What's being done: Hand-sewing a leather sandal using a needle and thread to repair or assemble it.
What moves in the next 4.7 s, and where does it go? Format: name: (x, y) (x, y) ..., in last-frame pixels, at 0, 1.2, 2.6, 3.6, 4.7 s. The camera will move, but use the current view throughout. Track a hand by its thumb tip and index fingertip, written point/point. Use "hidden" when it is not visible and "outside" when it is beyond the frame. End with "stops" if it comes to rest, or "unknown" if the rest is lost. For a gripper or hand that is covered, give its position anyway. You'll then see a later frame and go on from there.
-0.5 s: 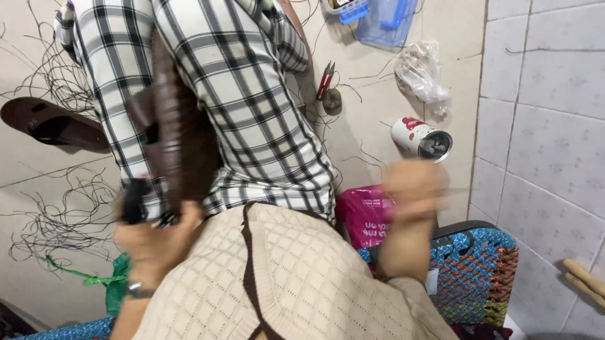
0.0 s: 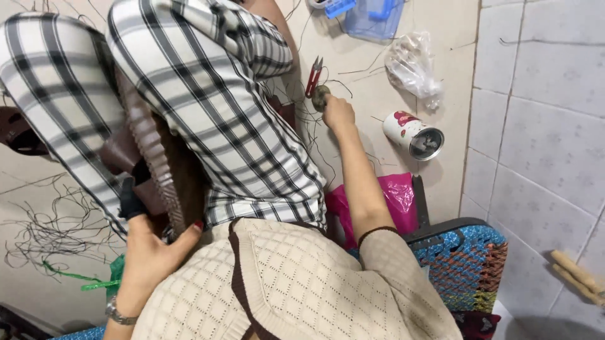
brown leather sandal: (156, 161) (174, 207) (159, 187) (196, 160) (188, 177)
red thread snips: (314, 77) (289, 176) (231, 171) (252, 147) (239, 175)
wooden-handled sewing awl: (327, 102) (277, 197) hidden hidden hidden
left hand: (196, 228)/(160, 203) (97, 297)/(76, 271) (134, 166)/(157, 138) outside (174, 219)/(171, 220)
right hand: (334, 113)/(326, 104) (275, 170)/(260, 103) (240, 156)/(234, 121) (250, 114)/(256, 64) (248, 142)/(240, 126)

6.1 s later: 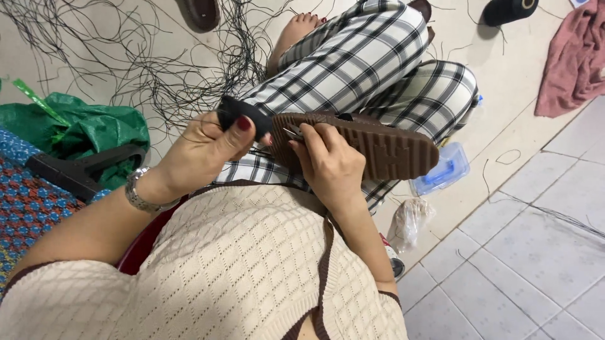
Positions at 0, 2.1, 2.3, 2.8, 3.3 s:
brown leather sandal: (357, 146) (324, 147) (325, 146) (327, 152) (335, 157)
red thread snips: (297, 134) hidden hidden (386, 218) (409, 227)
left hand: (254, 118)/(267, 142) (272, 87)/(283, 83) (274, 84)/(282, 83) (280, 83)/(267, 100) (278, 85)/(270, 101)
right hand: (293, 139)/(303, 124) (468, 327)/(459, 337) (440, 281)/(436, 293) (370, 213)/(376, 197) (393, 226)/(394, 206)

